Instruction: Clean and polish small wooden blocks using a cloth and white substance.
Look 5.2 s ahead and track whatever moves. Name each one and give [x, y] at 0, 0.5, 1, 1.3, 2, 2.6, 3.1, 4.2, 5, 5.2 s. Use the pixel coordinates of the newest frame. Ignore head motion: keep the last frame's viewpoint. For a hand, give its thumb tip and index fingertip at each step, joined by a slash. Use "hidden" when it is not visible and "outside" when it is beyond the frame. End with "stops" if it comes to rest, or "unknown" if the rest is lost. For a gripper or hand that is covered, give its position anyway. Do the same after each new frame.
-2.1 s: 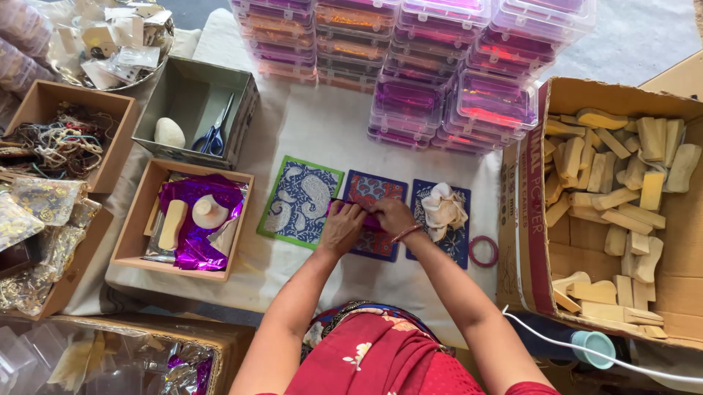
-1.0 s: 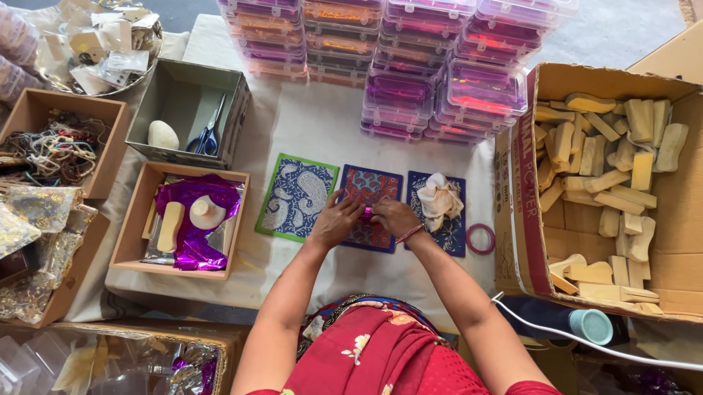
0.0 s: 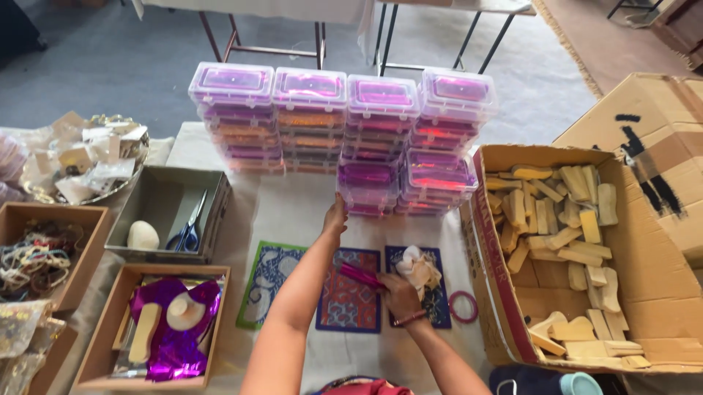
white cloth: [417, 269] [417, 269] [417, 269] [417, 269] [417, 269] [417, 269] [417, 269] [417, 269] [438, 271] [450, 277]
small wooden block: hidden hidden hidden hidden hidden hidden hidden [555, 318] [332, 312] [337, 308]
purple foil packet: [360, 274] [369, 199] [374, 184] hidden hidden hidden hidden hidden hidden hidden
clear plastic box lid: [367, 178] [376, 164] [375, 157] [375, 165] [374, 187] stops
left hand: [338, 194]/[349, 203] [356, 157]/[355, 170] [365, 179]/[361, 181] [363, 182]/[358, 185] [360, 200]/[356, 176] [359, 245]/[361, 214] [371, 307]/[366, 276] [359, 314]/[353, 283] [337, 305]/[338, 298] [335, 297]/[336, 286]
right hand: [381, 288]/[378, 274] [389, 210]/[387, 198] [383, 187]/[376, 179] [378, 185]/[374, 181] [369, 203]/[380, 184] [405, 198]/[409, 183] [595, 289]/[587, 277] [561, 331]/[565, 316] [396, 290]/[404, 264] [443, 285]/[447, 271]

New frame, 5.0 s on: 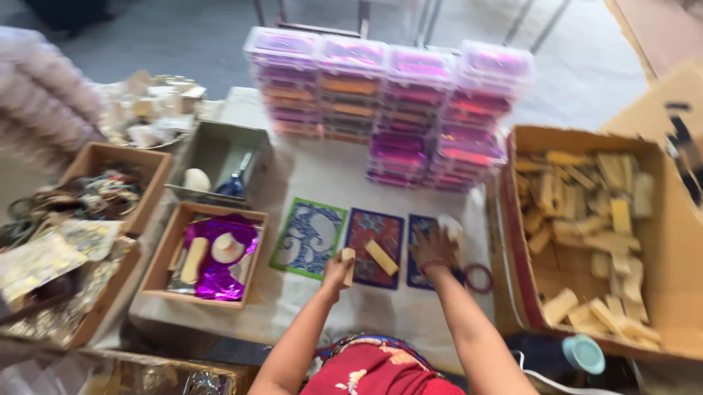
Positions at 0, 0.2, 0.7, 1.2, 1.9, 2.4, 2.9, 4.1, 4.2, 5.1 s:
white cloth: [448, 230] [461, 242] [372, 285] [371, 254] [382, 247] [373, 260] [374, 232] [368, 234] [358, 243] [398, 219]
small wooden block: [348, 266] [353, 263] hidden hidden [371, 265] [363, 259] hidden hidden [344, 229] [379, 247]
left hand: [353, 259]/[354, 254] [351, 252]/[353, 244] [365, 261]/[373, 254] [369, 260]/[374, 254] [371, 246]/[375, 239] [365, 252]/[358, 240] [373, 238]/[380, 240] [360, 237]/[358, 223] [346, 229]/[341, 220] [373, 232]/[374, 224]
right hand: [408, 247]/[416, 224] [453, 247]/[458, 235] [373, 266]/[369, 264] [366, 247]/[365, 239] [380, 232]/[386, 229] [366, 237]/[363, 235] [373, 230]/[369, 225] [375, 230]/[372, 223] [361, 248]/[359, 234] [402, 210]/[397, 210]

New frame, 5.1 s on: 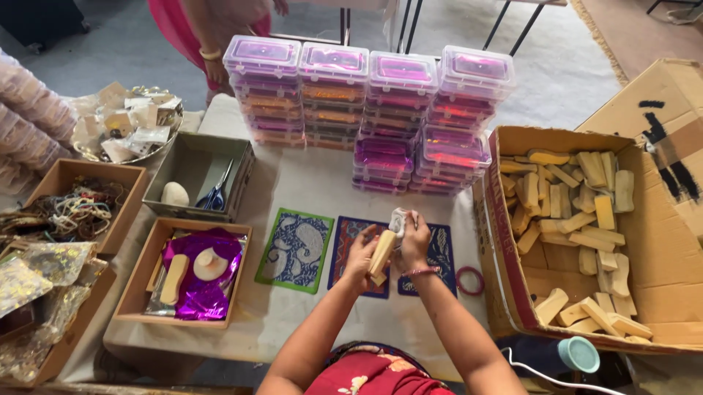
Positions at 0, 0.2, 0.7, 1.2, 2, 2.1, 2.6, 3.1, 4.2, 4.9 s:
white cloth: [401, 222] [379, 231] [370, 240] [369, 233] [374, 231] [365, 234] [369, 243] [356, 247] [357, 237] [372, 247]
small wooden block: [381, 252] hidden hidden hidden [364, 258] [364, 260] [361, 270] hidden hidden [339, 248]
left hand: [375, 236]/[376, 227] [371, 239]/[381, 235] [368, 246]/[377, 247] [361, 236]/[374, 237] [355, 244]/[354, 226] [357, 238]/[358, 225] [362, 247]/[368, 247] [341, 237]/[351, 238] [353, 238]/[363, 237] [362, 254]/[355, 244]
right hand: [407, 213]/[400, 213] [367, 243]/[369, 229] [363, 246]/[363, 231] [363, 234]/[362, 220] [375, 242]/[375, 230] [367, 245]/[367, 232] [367, 258]/[370, 247] [357, 261]/[350, 250] [360, 248]/[355, 237] [362, 254]/[366, 246]

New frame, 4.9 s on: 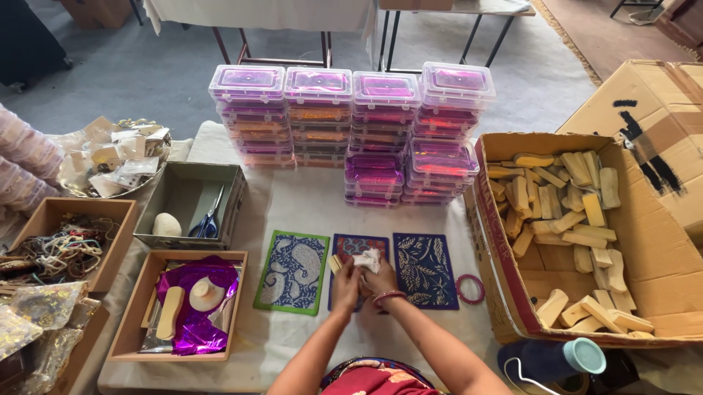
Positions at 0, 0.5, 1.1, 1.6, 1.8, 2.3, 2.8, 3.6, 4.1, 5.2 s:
white cloth: [368, 260] [368, 242] [372, 236] [356, 273] [366, 241] [383, 244] [383, 236] [389, 252] [372, 237] [386, 264]
small wooden block: hidden hidden [367, 279] [352, 252] [365, 278] [373, 273] [373, 273] [377, 272] hidden [376, 264]
left hand: [359, 267]/[351, 258] [356, 256]/[370, 254] [351, 247]/[376, 255] [345, 248]/[356, 252] [361, 254]/[368, 248] [380, 258]/[380, 248] [370, 253]/[376, 246] [373, 255]/[374, 243] [363, 250]/[361, 242] [345, 260]/[344, 245]
right hand: [359, 268]/[363, 259] [367, 249]/[368, 235] [370, 236]/[370, 223] [361, 265]/[358, 263] [376, 246]/[375, 234] [388, 233]/[384, 231] [382, 231]/[377, 229] [393, 244]/[373, 254] [380, 247]/[374, 235] [388, 258]/[394, 251]

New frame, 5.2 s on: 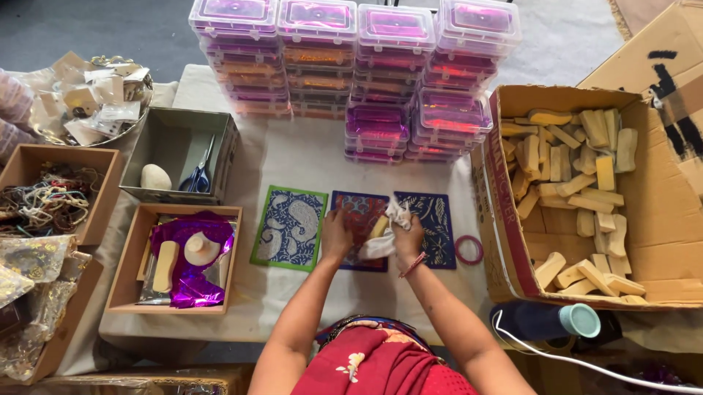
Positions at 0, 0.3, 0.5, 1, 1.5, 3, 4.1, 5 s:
white cloth: [389, 227] [375, 243] [374, 244] [371, 209] [367, 212] [369, 217] [376, 203] [374, 231]
small wooden block: hidden hidden [342, 223] hidden hidden [351, 227] [371, 237] [344, 213]
small wooden block: [379, 227] [368, 237] [389, 224] hidden hidden hidden [378, 252] [366, 229]
left hand: [348, 222]/[347, 207] [341, 231]/[337, 214] [349, 231]/[335, 207] [355, 215]/[370, 213] [345, 212]/[368, 209] [349, 216]/[359, 214] [374, 223]/[377, 214] [359, 211]/[336, 196]
right hand: [391, 221]/[397, 214] [374, 234]/[379, 223] [372, 235]/[373, 225] [369, 213]/[370, 199] [361, 217]/[360, 209] [368, 220]/[370, 208] [381, 205]/[384, 197] [385, 202]/[377, 200]

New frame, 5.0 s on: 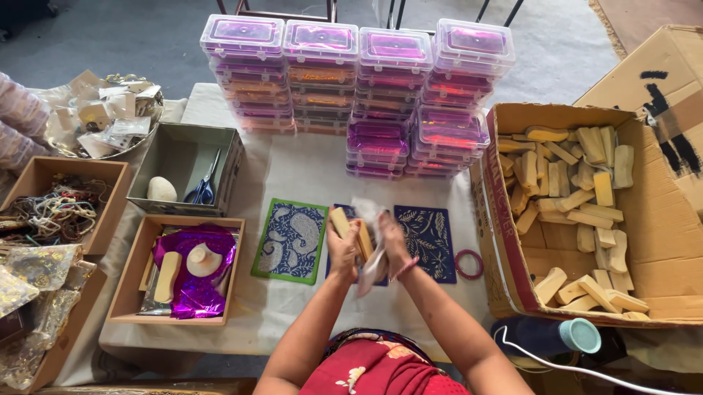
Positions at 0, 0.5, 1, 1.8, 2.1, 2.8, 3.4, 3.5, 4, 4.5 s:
white cloth: [371, 241] [361, 228] [366, 253] [372, 274] [365, 227] [356, 247] [343, 240] [351, 229] [385, 235] [356, 243]
small wooden block: [341, 224] [347, 227] [332, 229] [337, 222] [343, 229] [332, 220] [348, 225] [350, 228] [360, 239] hidden
small wooden block: [364, 239] [357, 237] [350, 235] [354, 234] [351, 230] [342, 223] [354, 222] [356, 227] [364, 250] hidden
left hand: [356, 222]/[334, 207] [354, 224]/[353, 216] [354, 225]/[339, 216] [352, 225]/[339, 209] [336, 222]/[343, 209] [327, 215]/[329, 202] [340, 234]/[357, 227] [354, 234]/[366, 232] [367, 260]/[357, 234] [351, 268]/[332, 232]
right hand: [382, 213]/[375, 211] [366, 246]/[358, 229] [363, 236]/[361, 228] [371, 228]/[357, 232] [362, 239]/[358, 225] [348, 258]/[348, 246] [342, 252]/[337, 237] [356, 236]/[350, 222] [380, 259]/[385, 234] [344, 263]/[339, 242]

